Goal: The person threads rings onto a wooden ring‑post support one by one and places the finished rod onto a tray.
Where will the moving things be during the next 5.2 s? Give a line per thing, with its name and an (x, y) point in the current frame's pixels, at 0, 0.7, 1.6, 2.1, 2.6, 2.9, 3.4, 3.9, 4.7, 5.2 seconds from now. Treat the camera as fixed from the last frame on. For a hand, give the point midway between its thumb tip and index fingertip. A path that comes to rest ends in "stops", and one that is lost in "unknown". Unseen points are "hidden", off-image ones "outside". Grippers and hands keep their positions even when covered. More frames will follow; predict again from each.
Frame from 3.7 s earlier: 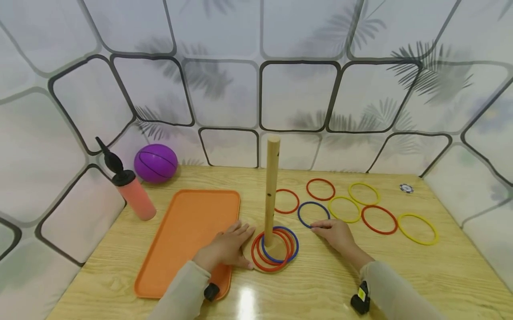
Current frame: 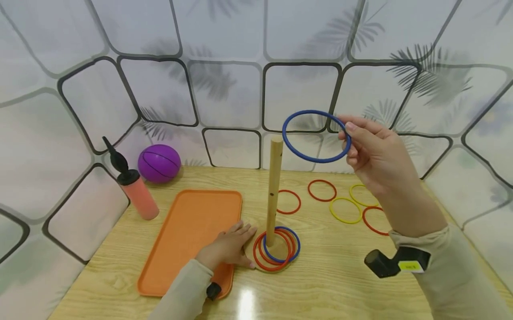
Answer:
blue plastic ring: (317, 136) (292, 147) (290, 171) (288, 190) (287, 208) (284, 219) (282, 234) (283, 242) stops
right hand: (341, 122) (315, 133) (309, 158) (305, 178) (302, 196) (298, 207) (294, 221) (296, 231) (314, 215) (294, 207)

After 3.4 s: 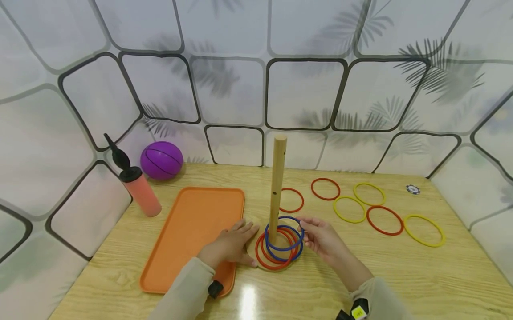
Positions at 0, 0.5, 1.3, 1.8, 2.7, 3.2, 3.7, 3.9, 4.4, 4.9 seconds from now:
red plastic ring: (290, 200) (290, 200) (290, 200) (290, 200) (290, 209) (297, 210) (313, 211) (315, 221) (330, 212) (338, 187)
right hand: (297, 221) (299, 230) (317, 214) (297, 205) (297, 220) (303, 221) (321, 205) (326, 211) (346, 205) (362, 181)

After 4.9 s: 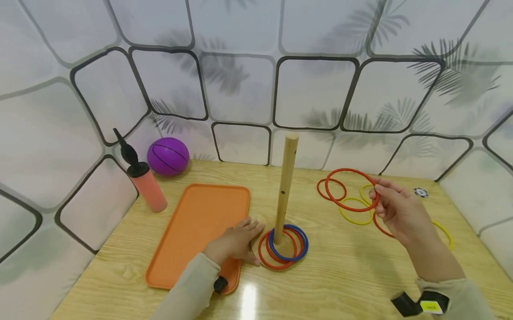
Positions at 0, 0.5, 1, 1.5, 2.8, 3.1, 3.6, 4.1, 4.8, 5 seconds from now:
red plastic ring: (352, 190) (353, 158) (329, 144) (310, 149) (301, 194) (299, 205) (293, 222) (290, 237) stops
right hand: (372, 184) (378, 150) (353, 132) (332, 139) (319, 186) (316, 197) (306, 215) (301, 226) (320, 236) (331, 235)

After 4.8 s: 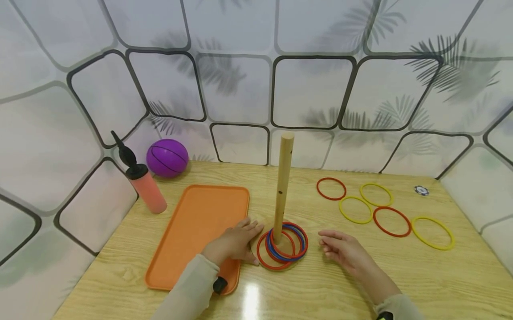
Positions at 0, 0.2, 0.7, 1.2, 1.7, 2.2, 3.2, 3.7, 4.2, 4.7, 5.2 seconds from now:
yellow plastic ring: (356, 210) (356, 210) (356, 210) (356, 210) (355, 210) (353, 212) (349, 216) (353, 231) (349, 229) (351, 219) (357, 202)
right hand: (319, 236) (330, 235) (348, 220) (354, 217) (351, 221) (350, 223) (353, 218) (358, 209) (359, 212) (366, 204) (377, 186)

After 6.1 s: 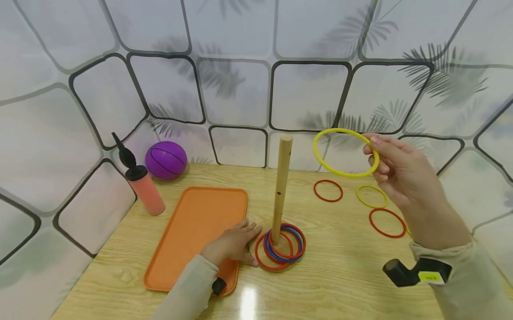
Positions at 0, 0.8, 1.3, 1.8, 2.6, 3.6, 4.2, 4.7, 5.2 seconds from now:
yellow plastic ring: (346, 153) (304, 151) (299, 166) (296, 178) (292, 210) (289, 231) (288, 240) stops
right hand: (368, 140) (327, 136) (320, 150) (315, 163) (307, 195) (300, 217) (306, 229) (325, 229) (331, 216)

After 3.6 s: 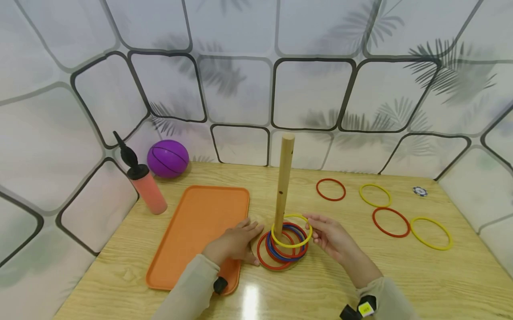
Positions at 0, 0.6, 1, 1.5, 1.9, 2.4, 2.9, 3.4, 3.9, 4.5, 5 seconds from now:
red plastic ring: (331, 189) (331, 189) (331, 189) (331, 189) (331, 189) (331, 189) (329, 192) (325, 193) (321, 201) (318, 209) (332, 219)
right hand: (303, 217) (309, 229) (327, 229) (334, 215) (331, 201) (329, 196) (323, 201) (323, 204) (323, 212) (327, 210) (339, 205)

